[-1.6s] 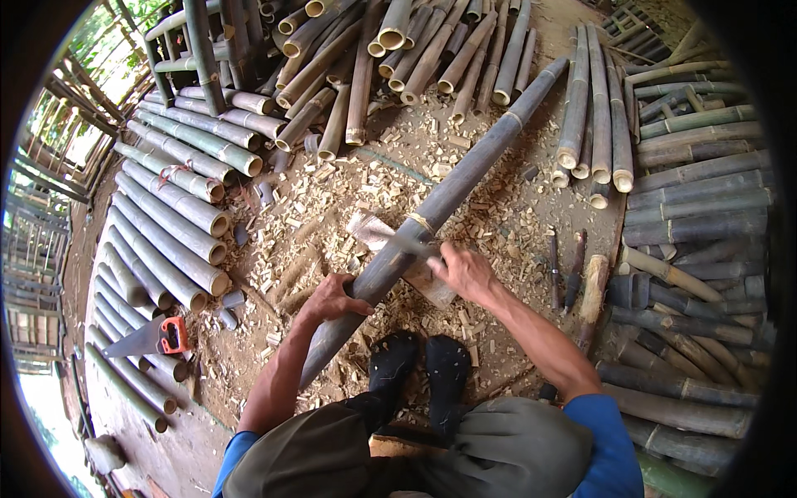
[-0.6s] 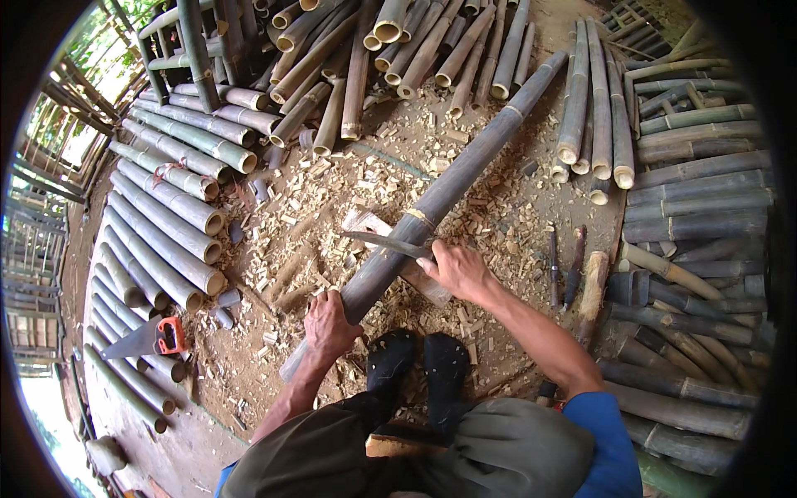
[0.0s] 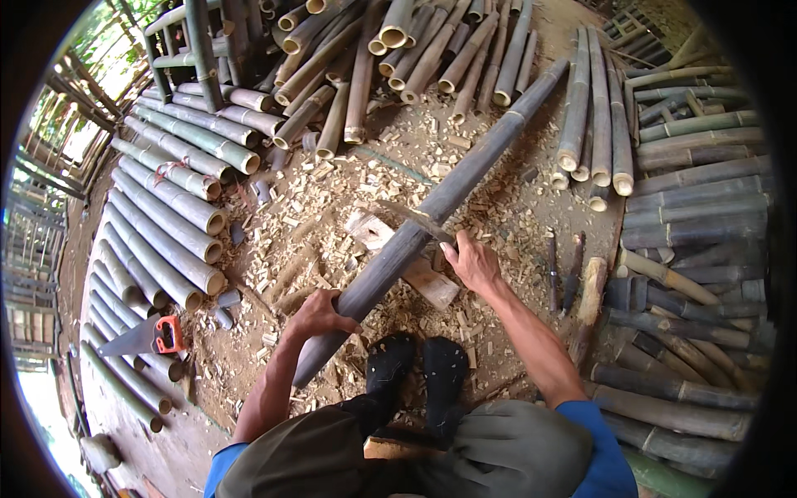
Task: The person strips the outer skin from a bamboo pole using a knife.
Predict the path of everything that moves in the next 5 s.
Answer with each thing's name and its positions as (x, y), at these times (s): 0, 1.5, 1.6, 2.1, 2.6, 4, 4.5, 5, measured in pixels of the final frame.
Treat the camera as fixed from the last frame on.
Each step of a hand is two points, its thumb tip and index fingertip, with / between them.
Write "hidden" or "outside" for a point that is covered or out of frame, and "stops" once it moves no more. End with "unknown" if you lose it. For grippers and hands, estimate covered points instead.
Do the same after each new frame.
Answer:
large knife with dark handle: (430, 227) (408, 249) (438, 218) (433, 224) (422, 238) (438, 223) (429, 234) (499, 223)
left hand: (355, 330)/(338, 306) (358, 325)/(334, 301) (359, 324)/(336, 298) (359, 327)/(337, 304) (354, 327)/(338, 304) (342, 318)/(353, 306) (337, 313)/(343, 301) (328, 375)/(310, 348)
right hand: (437, 243)/(449, 255) (437, 244)/(451, 256) (445, 234)/(457, 247) (441, 238)/(451, 244) (436, 243)/(446, 247) (437, 239)/(446, 246) (440, 245)/(450, 242) (491, 242)/(512, 233)

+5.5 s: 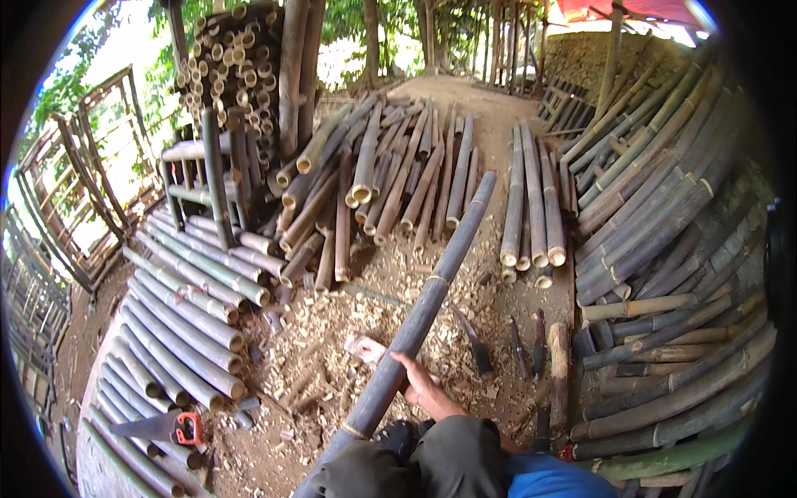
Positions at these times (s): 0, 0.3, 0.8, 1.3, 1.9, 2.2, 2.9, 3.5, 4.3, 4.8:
long grey bamboo pole: (410, 336) (399, 243) (440, 122) (424, 160) (302, 228) (256, 295) (283, 355) (271, 346) (273, 367) (272, 378)
large knife with dark handle: (472, 339) (472, 339) (472, 339) (472, 339) (472, 339) (472, 339) (472, 339) (472, 339) (472, 339) (452, 336)
pale notched wooden block: (381, 362) (381, 362) (381, 362) (381, 362) (381, 362) (381, 362) (381, 362) (393, 380) (405, 373) (399, 386)
left hand: outside (314, 491)/(284, 464) (316, 304)/(285, 268) (420, 193)/(360, 143) (321, 216)/(309, 208) (281, 287)/(277, 288) (293, 367)/(278, 367) (326, 364)/(327, 342) (332, 385)/(333, 365) (333, 396)/(336, 374)
right hand: (388, 351)/(385, 353) (377, 282)/(377, 270) (442, 3)/(454, 15) (400, 102)/(418, 78) (428, 354)/(434, 309) (468, 378)/(471, 351) (461, 371)/(453, 345) (409, 402)/(417, 376) (397, 428)/(423, 408) (457, 379)/(467, 378)

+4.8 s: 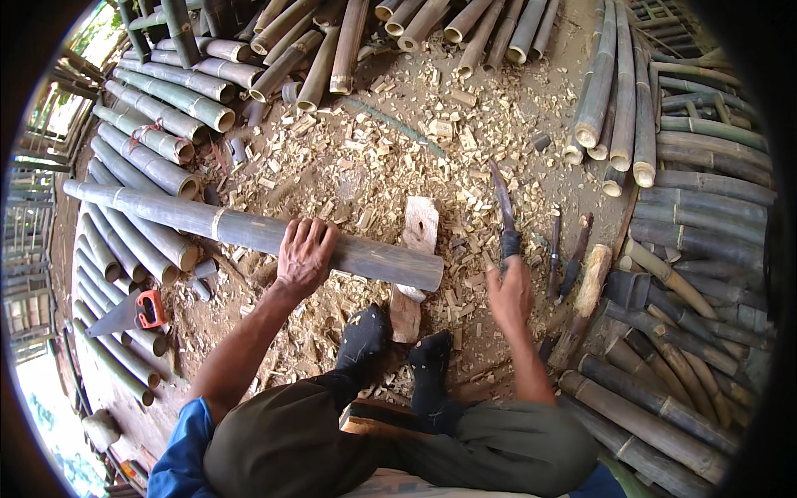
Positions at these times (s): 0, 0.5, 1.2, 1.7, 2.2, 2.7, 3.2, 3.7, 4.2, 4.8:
large knife with dark handle: (507, 219) (509, 233) (470, 313) (452, 309) (425, 286) (448, 274) (437, 295) (433, 279) (406, 281) (402, 312)
left hand: (322, 255)/(331, 226) (320, 278)/(324, 240) (325, 252)/(325, 234) (329, 245)/(330, 231) (330, 247)/(329, 231) (337, 267)/(340, 219) (329, 261)/(331, 237) (323, 250)/(324, 236) (327, 249)/(327, 230) (325, 272)/(329, 238)
right hand: (487, 270)/(498, 271) (509, 274)/(512, 266) (482, 315)/(496, 291) (474, 303)/(488, 291) (475, 289)/(489, 283) (488, 295)/(501, 284) (478, 294)/(490, 288) (477, 285)/(486, 269) (471, 300)/(483, 284) (467, 316)/(482, 295)

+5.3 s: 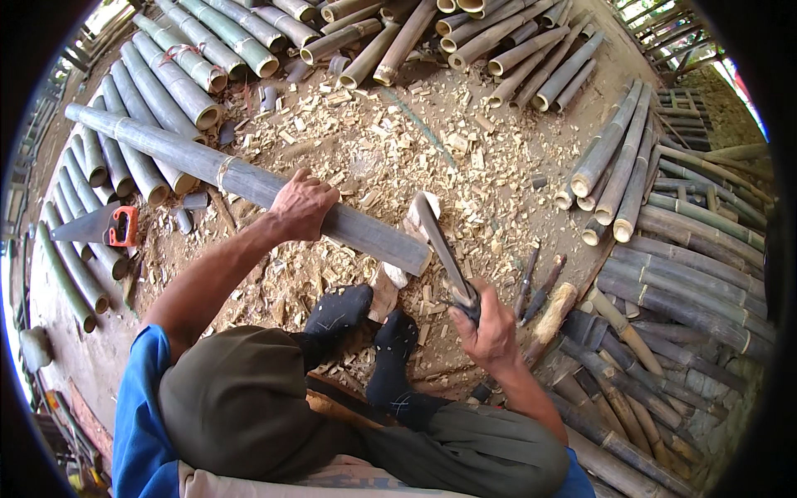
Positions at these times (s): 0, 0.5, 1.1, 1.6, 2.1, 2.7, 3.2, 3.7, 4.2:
large knife with dark handle: (446, 255) (442, 264) (448, 251) (443, 246) (435, 254) (449, 263) (442, 260) (433, 255) (431, 236)
left hand: (315, 221)/(323, 206) (322, 214)/(328, 203) (324, 214)/(330, 200) (309, 238)/(324, 200) (313, 227)/(323, 205) (316, 222)/(325, 204) (322, 216)/(329, 200) stops

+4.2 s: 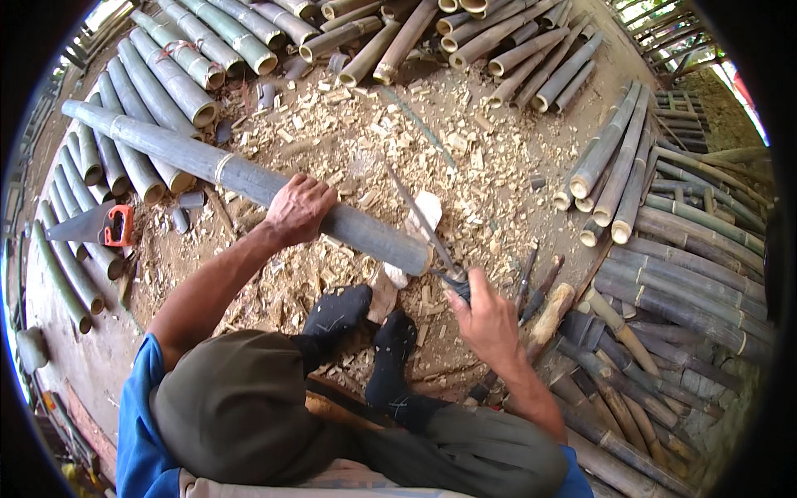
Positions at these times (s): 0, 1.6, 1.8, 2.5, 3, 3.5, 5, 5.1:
large knife with dark handle: (433, 237) (443, 235) (439, 257) (462, 261) (441, 250) (442, 255) (459, 261) (460, 240)
right hand: (454, 289)/(466, 281) (456, 286)/(470, 283) (456, 287)/(465, 281) (457, 290)/(469, 281) (454, 288)/(463, 286) (461, 289)/(473, 286) (468, 286)/(479, 283) (471, 286)/(482, 282)

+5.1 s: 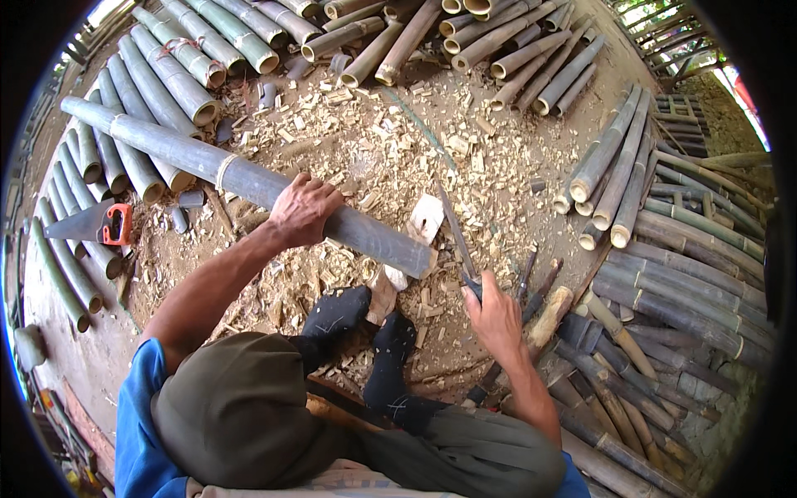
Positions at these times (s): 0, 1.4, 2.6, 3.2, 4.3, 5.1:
large knife with dark handle: (460, 243) (460, 278) (443, 268) (441, 236) (444, 264) (443, 261)
right hand: (471, 289)/(481, 285) (455, 304)/(467, 296) (460, 302)/(472, 294) (451, 294)/(469, 284) (460, 296)/(471, 290) (463, 299)/(473, 295)

